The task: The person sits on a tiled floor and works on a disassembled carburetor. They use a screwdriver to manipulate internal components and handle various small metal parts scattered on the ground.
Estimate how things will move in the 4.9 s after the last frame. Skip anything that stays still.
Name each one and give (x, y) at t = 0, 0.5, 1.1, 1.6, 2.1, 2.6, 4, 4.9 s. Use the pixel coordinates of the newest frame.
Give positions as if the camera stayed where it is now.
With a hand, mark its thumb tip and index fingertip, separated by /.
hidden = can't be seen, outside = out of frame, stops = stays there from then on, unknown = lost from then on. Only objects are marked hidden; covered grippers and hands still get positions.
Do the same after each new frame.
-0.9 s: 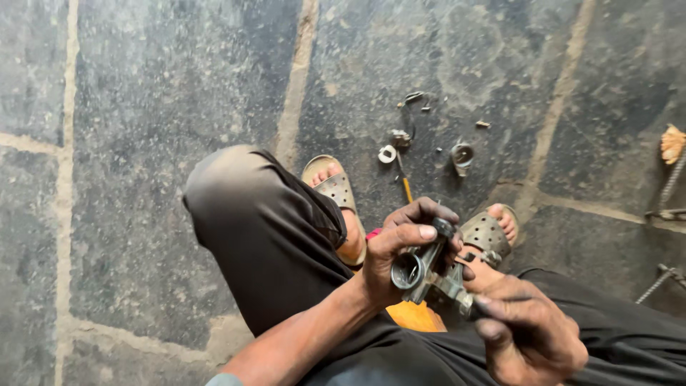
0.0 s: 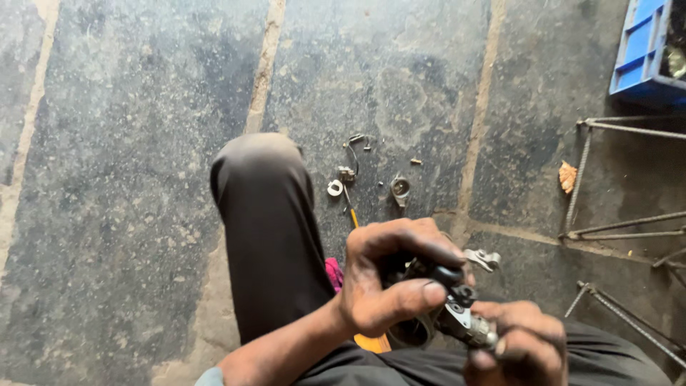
metal carburetor body: (437, 308) (378, 282) (337, 277) (344, 283) (347, 280) (326, 256) (326, 252) (331, 253)
small black cap: hidden hidden (385, 304) (376, 281) (384, 271) (391, 256) (382, 255) (387, 263)
left hand: (437, 289)/(451, 264) (367, 241)/(386, 229) (327, 242)/(339, 231) (330, 247)/(340, 243) (330, 245)/(344, 243) (307, 231)/(314, 222) (315, 221)/(322, 215) (329, 228)/(332, 216)
right hand: (475, 339)/(508, 345) (469, 334)/(451, 325) (381, 311)/(388, 287) (372, 288)/(384, 265) (378, 274)/(389, 259) (398, 253)/(390, 246) (383, 256)/(385, 249) (391, 264)/(394, 256)

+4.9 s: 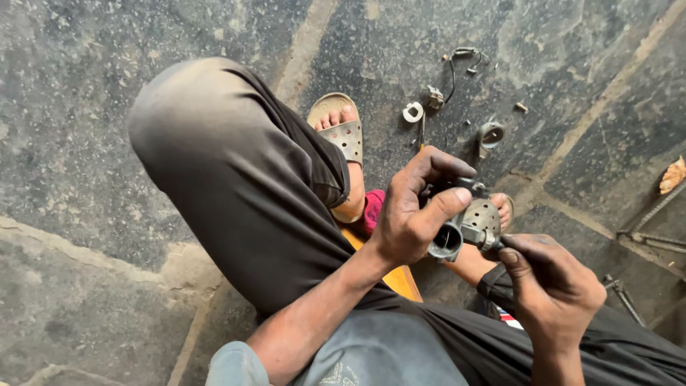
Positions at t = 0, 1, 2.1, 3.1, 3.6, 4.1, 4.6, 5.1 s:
metal carburetor body: (453, 228) (456, 238) (451, 243) (445, 276) (449, 286) (452, 240) (454, 250) (451, 244)
small black cap: (498, 247) (504, 276) (492, 280) (483, 301) (480, 314) (508, 267) (506, 273) (498, 259)
left hand: (461, 197)/(465, 179) (465, 197)/(479, 188) (465, 208)/(477, 198) (466, 300)/(486, 276) (477, 312)/(491, 288) (457, 218)/(461, 204) (461, 221)/(466, 208) (479, 235)/(473, 220)
right hand: (506, 251)/(510, 241) (526, 274)/(498, 253) (503, 283)/(487, 265) (499, 287)/(491, 276) (492, 273)/(494, 261) (497, 268)/(516, 254) (502, 273)/(512, 261) (501, 264)/(503, 253)

